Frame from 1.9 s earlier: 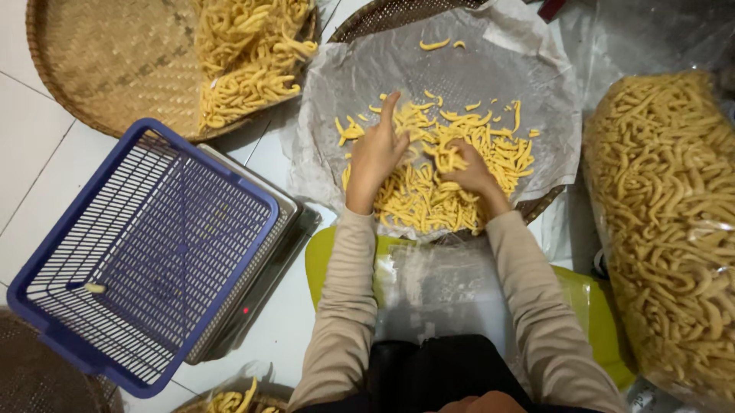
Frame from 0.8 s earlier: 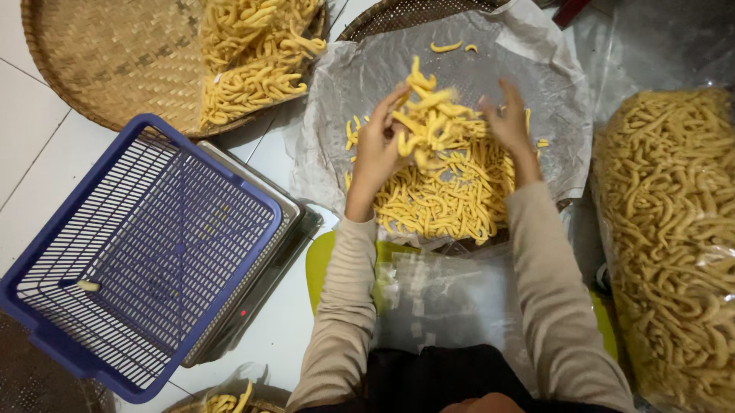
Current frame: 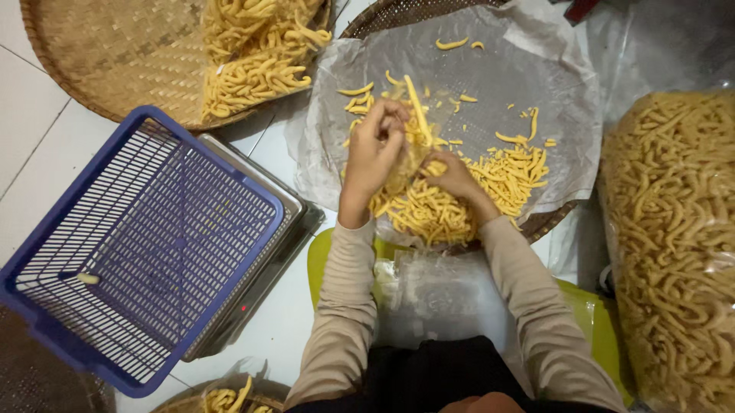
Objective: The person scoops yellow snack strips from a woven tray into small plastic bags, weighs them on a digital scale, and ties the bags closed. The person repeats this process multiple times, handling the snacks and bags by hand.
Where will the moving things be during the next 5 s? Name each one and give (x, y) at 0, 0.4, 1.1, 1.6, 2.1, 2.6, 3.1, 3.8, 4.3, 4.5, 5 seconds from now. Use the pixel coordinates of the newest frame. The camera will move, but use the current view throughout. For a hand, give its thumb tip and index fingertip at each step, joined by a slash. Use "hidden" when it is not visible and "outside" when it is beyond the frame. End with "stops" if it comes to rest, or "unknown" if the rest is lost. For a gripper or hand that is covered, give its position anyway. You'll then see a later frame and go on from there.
small clear bag of snack strips: (408, 143) (439, 161) (455, 148) (443, 147) (435, 150) (475, 169) (475, 165) (449, 151) (434, 142) (444, 150) (456, 161)
handful of yellow snack strips: (434, 172) (502, 112) (464, 121) hidden hidden hidden hidden hidden hidden hidden hidden
handful of yellow snack strips: hidden hidden hidden (439, 201) (474, 179) (538, 116) (498, 144) hidden hidden hidden hidden
handful of yellow snack strips: hidden hidden hidden hidden hidden hidden hidden (450, 199) (431, 193) (465, 152) (472, 134)
left hand: (399, 128)/(402, 116) (432, 139)/(426, 128) (451, 151)/(443, 113) (435, 154)/(419, 127) (426, 156)/(424, 150) (468, 173)/(465, 163) (468, 167)/(464, 155) (443, 152)/(440, 141) (424, 151)/(423, 141) (438, 159)/(437, 147) (454, 172)/(453, 157)
right hand: (426, 182)/(422, 164) (501, 110)/(513, 79) (488, 147)/(480, 124) (424, 232)/(427, 187) (468, 184)/(471, 161) (536, 105)/(561, 63) (501, 143)/(504, 132) (444, 191)/(448, 168) (435, 204)/(426, 187) (467, 165)/(465, 153) (476, 137)/(483, 128)

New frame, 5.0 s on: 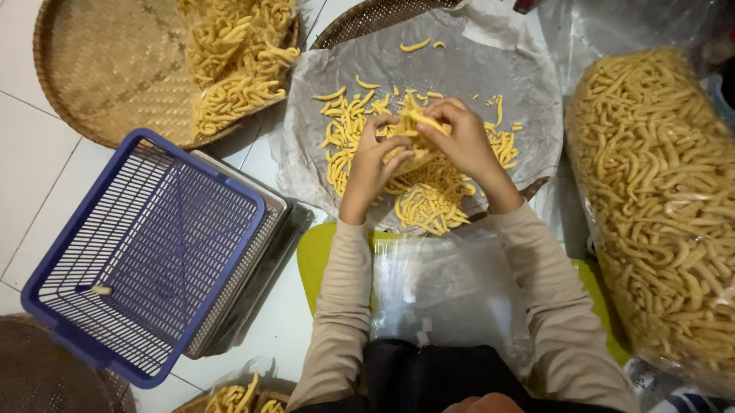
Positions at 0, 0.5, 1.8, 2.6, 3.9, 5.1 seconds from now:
small clear bag of snack strips: (413, 147) (403, 146) (417, 195) (119, 272) (209, 248) (208, 231)
left hand: (412, 157)/(408, 144) (400, 149)/(397, 142) (403, 201)/(408, 194) (130, 290)/(135, 286) (328, 246)/(322, 237) (241, 246)/(176, 219)
right hand: (427, 123)/(432, 114) (486, 195)/(486, 185) (522, 229)/(521, 223) (516, 233)/(513, 225) (507, 233)/(505, 223) (214, 252)/(214, 239)

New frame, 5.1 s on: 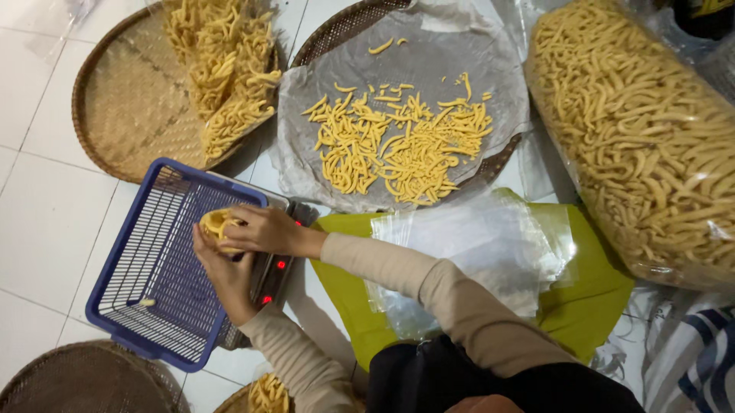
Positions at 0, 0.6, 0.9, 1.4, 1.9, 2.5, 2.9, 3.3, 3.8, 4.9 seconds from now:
small clear bag of snack strips: (223, 233) (238, 224) (238, 224) (236, 219) (235, 215) (233, 227) stops
few yellow snack strips: hidden hidden hidden hidden hidden hidden hidden (427, 194) (455, 173) (463, 161)
left hand: (254, 245)/(195, 227) (242, 267)/(193, 259) (241, 267)/(213, 257) (253, 246)/(242, 224) (255, 234)/(246, 222) (230, 264)/(217, 253) (337, 212)/(336, 206) (364, 184)/(367, 182) (355, 182)/(357, 181) (354, 184)/(356, 183)
right hand: (229, 248)/(227, 237) (434, 144)/(440, 130) (537, 171)/(537, 167) (558, 188)/(559, 187) (551, 195)/(551, 192) (539, 197)/(540, 192) (503, 192)/(500, 185) (428, 195)/(423, 186) (457, 154)/(450, 151) (473, 144)/(462, 141)

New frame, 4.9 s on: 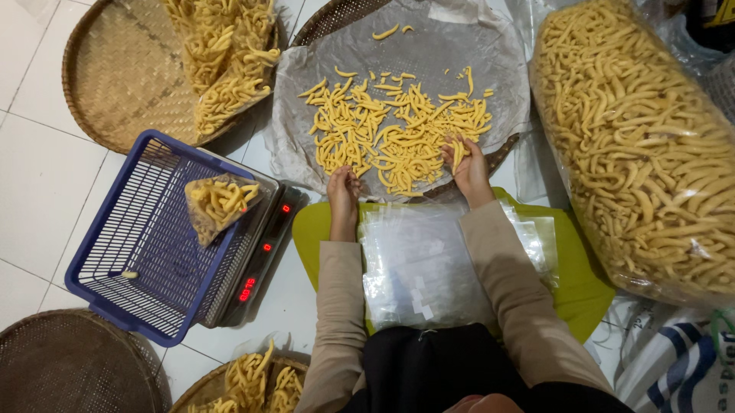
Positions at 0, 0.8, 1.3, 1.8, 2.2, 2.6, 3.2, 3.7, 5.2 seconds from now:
small clear bag of snack strips: (219, 205) (219, 205) (219, 205) (219, 205) (219, 205) (219, 205) (219, 205) (219, 205) (136, 190)
few yellow snack strips: (457, 153) (457, 153) (443, 149) (438, 156) (436, 154) (300, 168) hidden hidden hidden
left hand: (345, 169)/(348, 168) (346, 170)/(348, 168) (347, 167)/(350, 167) (347, 168)/(352, 167) (348, 168)/(350, 169) (342, 168)/(345, 167) (354, 167)/(358, 166) (355, 168)/(360, 166) (84, 188)/(94, 192)
right hand: (468, 136)/(457, 133) (468, 139)/(458, 131) (446, 151)/(444, 138) (442, 159)/(436, 150) (440, 157)/(433, 148) (308, 175)/(291, 168) (388, 147)/(385, 136) (447, 167)/(446, 148) (434, 174)/(435, 167)

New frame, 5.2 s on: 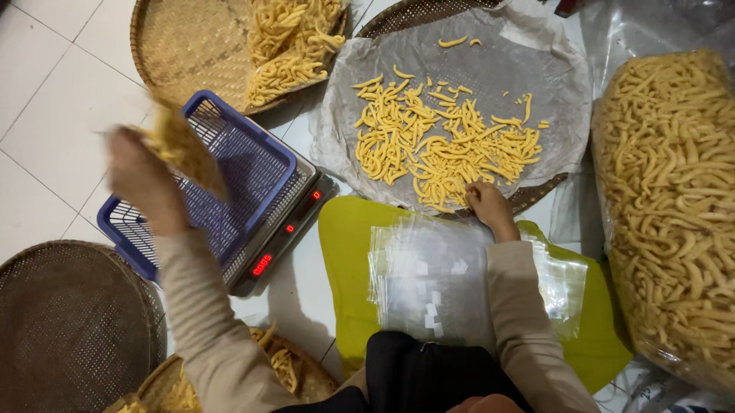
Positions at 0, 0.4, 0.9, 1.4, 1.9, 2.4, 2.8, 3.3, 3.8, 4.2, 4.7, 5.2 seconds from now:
small clear bag of snack strips: (181, 147) (117, 20) (269, 26) (287, 34) stops
empty clear plastic bag: hidden hidden hidden hidden (435, 268) (427, 279) (409, 252) (464, 182) (488, 201) (485, 229) (473, 240) (476, 239)
left hand: (132, 132)/(140, 138) (96, 37)/(104, 39) (252, 45)/(251, 37) (413, 196)/(411, 184) (382, 249)/(382, 243) (372, 263)/(370, 265) (370, 217)/(366, 224) (458, 153)/(442, 133) (485, 192)/(489, 168) (493, 205)/(505, 197) (486, 203)/(492, 199) (482, 203)/(490, 195)
right hand: (467, 195)/(469, 188) (467, 196)/(469, 190) (466, 192)/(468, 187) (474, 185)/(474, 181) (494, 199)/(495, 190) (497, 196)/(495, 184) (527, 193)/(514, 180) (510, 195)/(510, 187) (489, 204)/(489, 181) (519, 198)/(520, 190) (492, 194)/(496, 200) (513, 187)/(523, 187)

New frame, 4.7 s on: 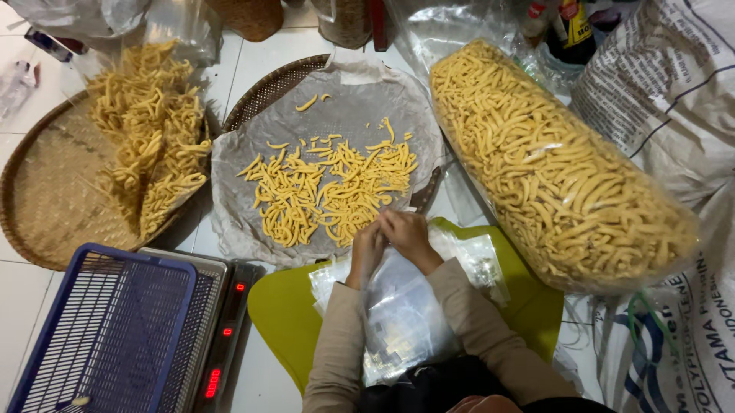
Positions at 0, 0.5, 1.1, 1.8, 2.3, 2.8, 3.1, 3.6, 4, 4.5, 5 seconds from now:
empty clear plastic bag: (390, 264) (390, 261) (387, 261) (387, 260) (385, 262) (383, 261) (382, 261) (383, 262) (370, 231) (377, 231) (368, 232)
left hand: (384, 228)/(387, 222) (381, 229)/(384, 219) (387, 227)/(387, 217) (383, 226)/(382, 219) (381, 225)/(382, 221) (379, 223)/(381, 220) (378, 223)/(380, 220) (377, 221)/(379, 218) (355, 216)/(358, 195) (380, 227)/(389, 209) (395, 267)/(393, 265)
right hand: (382, 218)/(390, 221) (390, 206)/(398, 202) (385, 215)/(395, 219) (382, 220)/(390, 221) (379, 221)/(391, 222) (381, 219)/(386, 218) (380, 219)/(387, 220) (381, 220)/(383, 218) (383, 221)/(386, 222) (368, 243)/(363, 226) (357, 250)/(352, 224)

